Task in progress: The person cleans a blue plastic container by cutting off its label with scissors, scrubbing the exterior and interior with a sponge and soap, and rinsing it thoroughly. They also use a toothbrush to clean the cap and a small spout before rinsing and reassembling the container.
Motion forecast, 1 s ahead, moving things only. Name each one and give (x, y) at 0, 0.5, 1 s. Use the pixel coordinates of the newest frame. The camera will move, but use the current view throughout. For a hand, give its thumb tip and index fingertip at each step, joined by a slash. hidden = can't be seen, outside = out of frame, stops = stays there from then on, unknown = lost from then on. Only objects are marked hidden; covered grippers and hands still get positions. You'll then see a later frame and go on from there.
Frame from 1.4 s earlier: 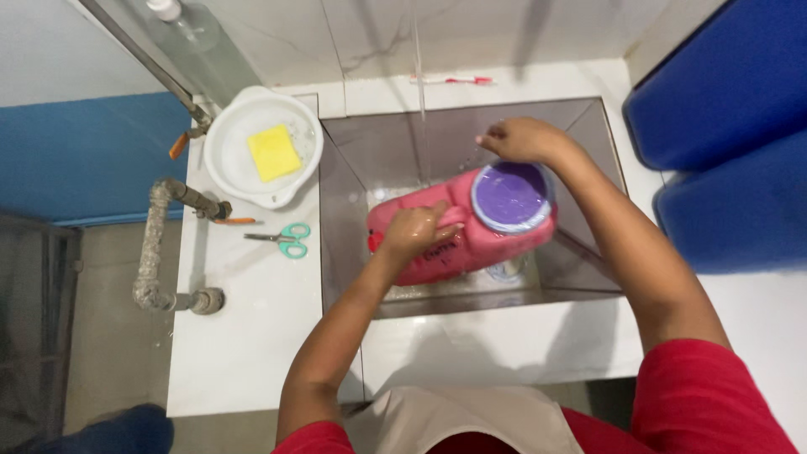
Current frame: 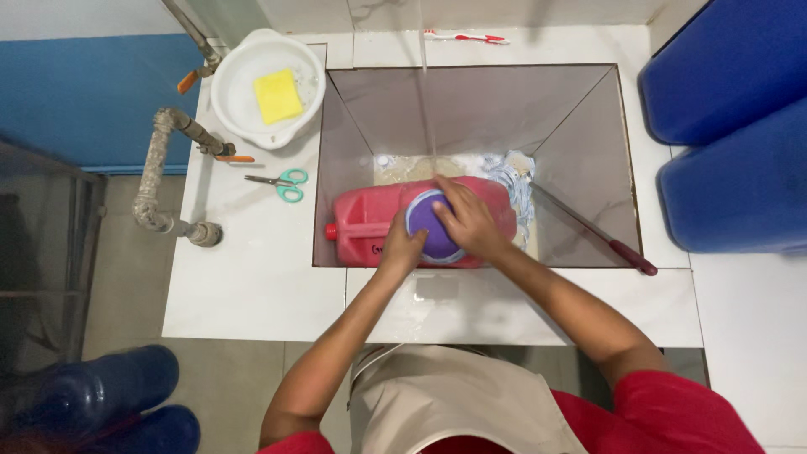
round purple cap with pale rim: (436, 227) (393, 167) (414, 114)
left hand: (424, 228)/(416, 209) (377, 171)/(371, 168) (401, 88)/(409, 86)
right hand: (432, 210)/(432, 183) (410, 84)/(402, 95) (398, 57)/(394, 71)

